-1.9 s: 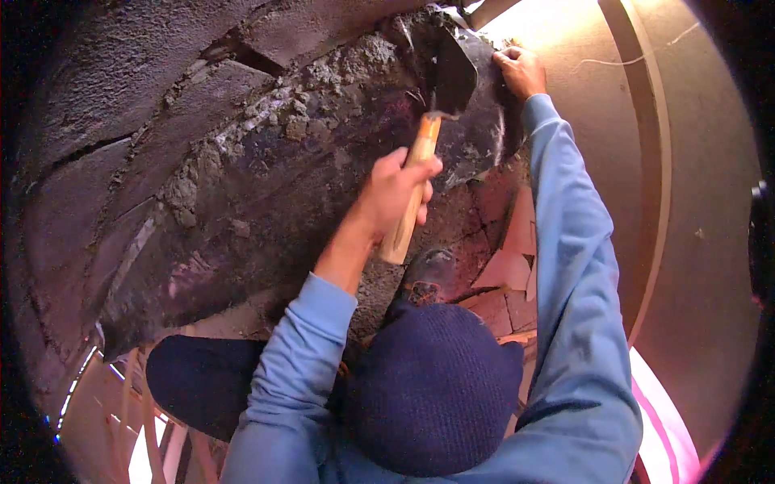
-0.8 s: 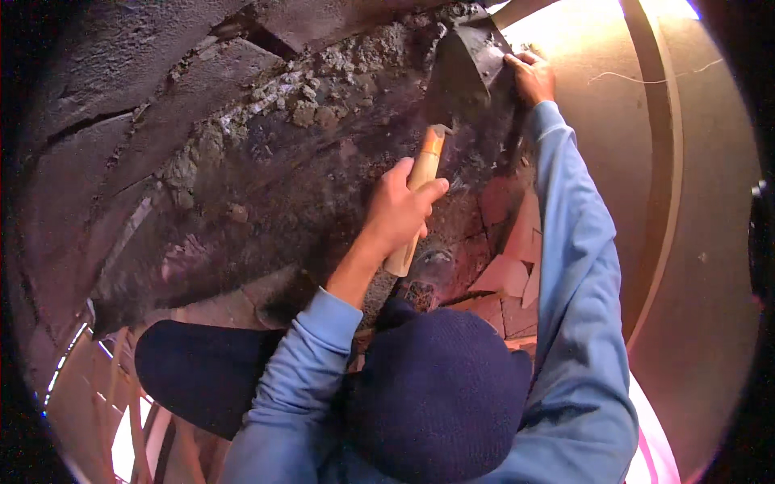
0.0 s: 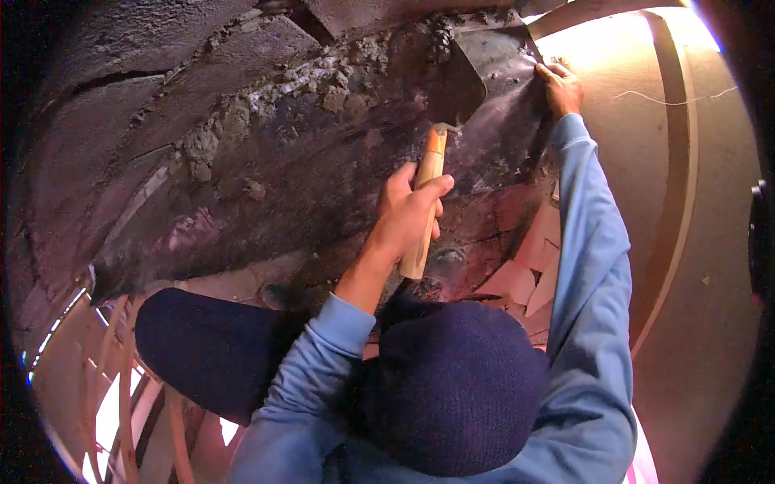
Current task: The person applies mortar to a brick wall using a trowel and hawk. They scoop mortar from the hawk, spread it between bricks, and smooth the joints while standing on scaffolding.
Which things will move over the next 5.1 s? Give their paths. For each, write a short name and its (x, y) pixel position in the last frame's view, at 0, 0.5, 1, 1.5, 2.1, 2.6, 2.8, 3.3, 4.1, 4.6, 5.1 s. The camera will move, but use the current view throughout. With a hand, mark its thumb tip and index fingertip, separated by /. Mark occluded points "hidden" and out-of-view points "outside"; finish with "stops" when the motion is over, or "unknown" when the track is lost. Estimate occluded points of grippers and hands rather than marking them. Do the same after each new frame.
wooden-handled trowel: (437, 133) (409, 165) (366, 155) (376, 186) (437, 124) (333, 165) (321, 182) (301, 197) (259, 206) (265, 182) (234, 215)
left hand: (453, 179)/(439, 183) (430, 210)/(414, 215) (388, 196)/(383, 201) (392, 233)/(385, 226) (446, 167)/(440, 164) (354, 202)/(356, 199) (344, 222)/(346, 217) (286, 238)/(270, 227) (253, 237)/(262, 241) (261, 215)/(264, 222) (232, 243)/(242, 241)
right hand: (538, 65)/(541, 68) (540, 66)/(543, 69) (541, 63)/(543, 66) (543, 65)/(545, 70) (541, 63)/(545, 66) (543, 64)/(544, 65) (539, 64)/(542, 64) (543, 61)/(548, 61) (554, 63)/(557, 66) (544, 76)/(548, 74) (554, 71)/(558, 70)

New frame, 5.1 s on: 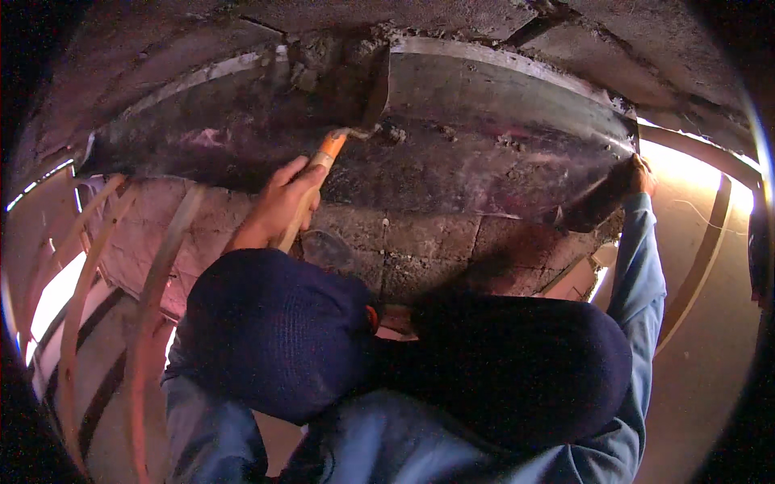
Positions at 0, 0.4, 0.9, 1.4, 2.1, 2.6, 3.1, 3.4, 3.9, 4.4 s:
wooden-handled trowel: (337, 138) (346, 203) (305, 141) (297, 155) (295, 102) (315, 66) (303, 97) (261, 113) (267, 73) (298, 115)
left hand: (326, 167)/(325, 169) (310, 224)/(305, 202) (273, 159)/(267, 148) (267, 168)/(266, 157) (265, 116)/(264, 103) (289, 80)/(277, 71) (275, 115)/(262, 104) (238, 127)/(230, 115) (245, 90)/(233, 79) (270, 128)/(261, 119)
right hand: (637, 160)/(638, 160) (633, 167)/(635, 162) (425, 219)/(413, 234) (422, 196)/(410, 207) (419, 195)/(410, 203) (415, 204)/(410, 211) stops

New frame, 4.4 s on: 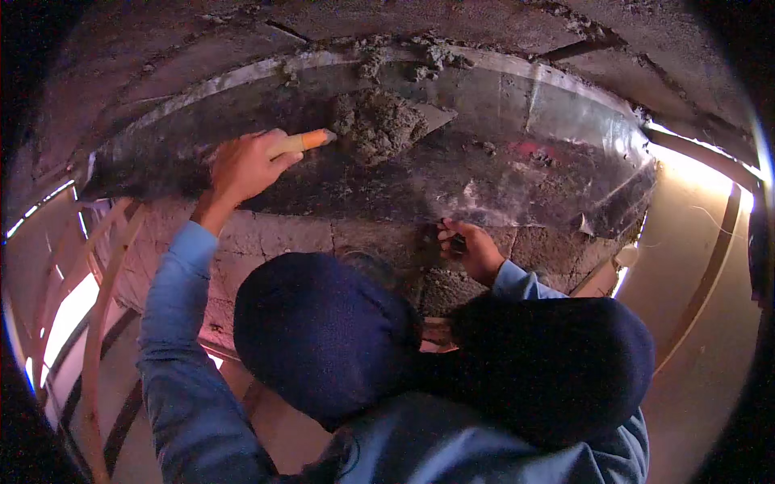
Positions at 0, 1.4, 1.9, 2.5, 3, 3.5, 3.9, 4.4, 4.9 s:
wooden-handled trowel: (325, 137) (274, 123) (277, 95) (259, 169) (238, 143) (239, 104) (207, 147) hidden hidden
left hand: (295, 152)/(282, 142) (258, 142)/(246, 135) (258, 117)/(245, 105) (235, 205)/(220, 192) (221, 162)/(210, 156) (219, 127)/(208, 120) (183, 175)/(173, 170) unknown
right hand: (450, 222)/(443, 226) (449, 220)/(441, 228) (456, 219)/(447, 228) (577, 203)/(555, 209) (555, 221)/(542, 228) (567, 231)/(555, 240) (607, 229)/(591, 234) (718, 269)/(695, 252) (673, 415)/(657, 401)

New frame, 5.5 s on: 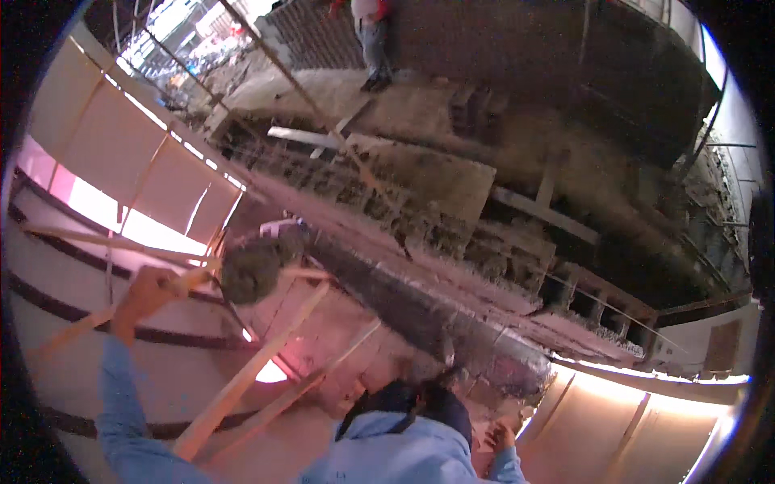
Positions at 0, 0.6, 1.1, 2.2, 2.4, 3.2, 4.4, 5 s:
wooden-handled trowel: (203, 275) (251, 106) (355, 102) (364, 111) (366, 97) (201, 260) (331, 339) (295, 298)
left hand: (180, 295)/(175, 286) (241, 110)/(220, 120) (355, 101)/(347, 107) (367, 109)/(365, 121) (366, 97)/(358, 110) (195, 283)/(190, 290) (331, 352)/(326, 362) (306, 313)/(307, 318)
right hand: (500, 424)/(492, 425) (497, 414)/(491, 413) (503, 445)/(506, 441) (537, 481)/(535, 481) (557, 455)/(559, 455) (499, 434)/(495, 431) (475, 443)/(480, 436) (328, 309)/(332, 310)

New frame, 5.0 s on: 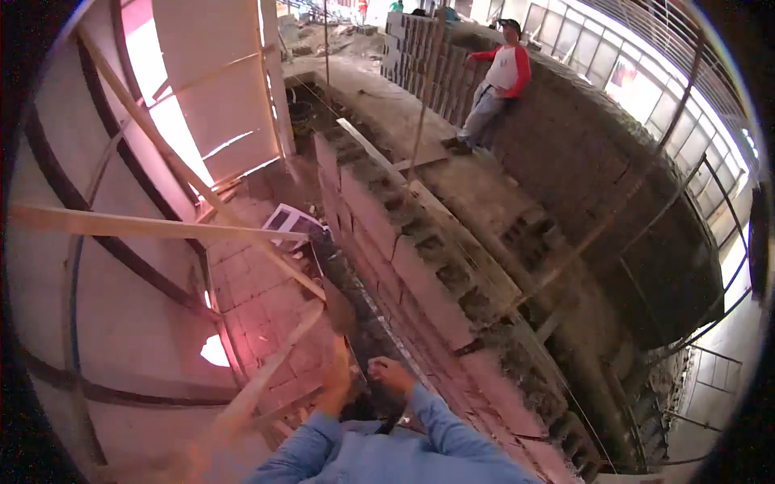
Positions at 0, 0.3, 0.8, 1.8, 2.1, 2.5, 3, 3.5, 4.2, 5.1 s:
wooden-handled trowel: (339, 340) (323, 298) (330, 277) (278, 161) (275, 168) (266, 156) (257, 135) (235, 138) (265, 159) (330, 134)
left hand: (345, 362)/(340, 364) (322, 317)/(333, 324) (290, 261)/(284, 252) (258, 188)/(253, 188) (248, 174)/(246, 177) (250, 163)/(254, 171) (250, 140)/(253, 145) (229, 141)/(228, 147) (255, 161)/(253, 165) (322, 132)/(319, 134)
right hand: (371, 370)/(369, 369) (338, 320)/(341, 326) (322, 294)/(332, 303) (278, 164)/(285, 178) (274, 174)/(280, 182) (269, 156)/(266, 163) (256, 139)/(253, 146) (260, 150)/(265, 157) (271, 165)/(280, 172) (330, 153)/(332, 163)

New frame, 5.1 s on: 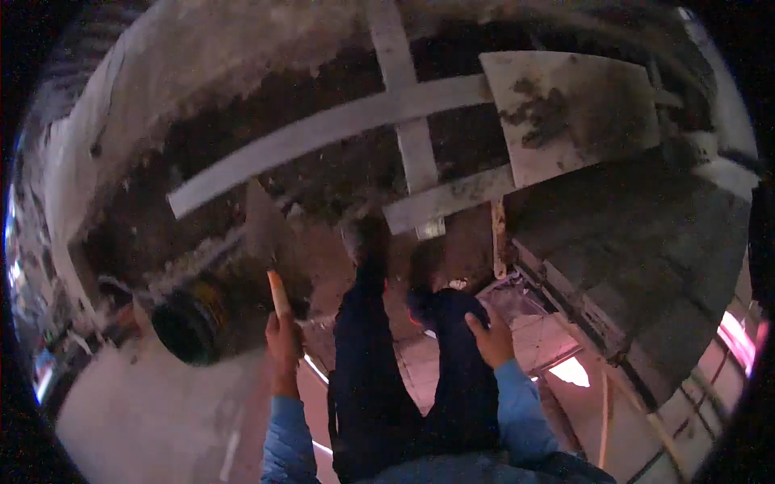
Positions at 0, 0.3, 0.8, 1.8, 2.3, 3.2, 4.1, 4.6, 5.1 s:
wooden-handled trowel: (274, 276) (263, 218) (374, 12) outside hidden hidden hidden hidden hidden
left hand: (284, 311)/(290, 316) (258, 260)/(262, 268) (357, 21)/(330, 47) unknown
right hand: (467, 317)/(485, 300) (513, 289)/(537, 264) (533, 130)/(532, 143) outside/(560, 12) outside unknown

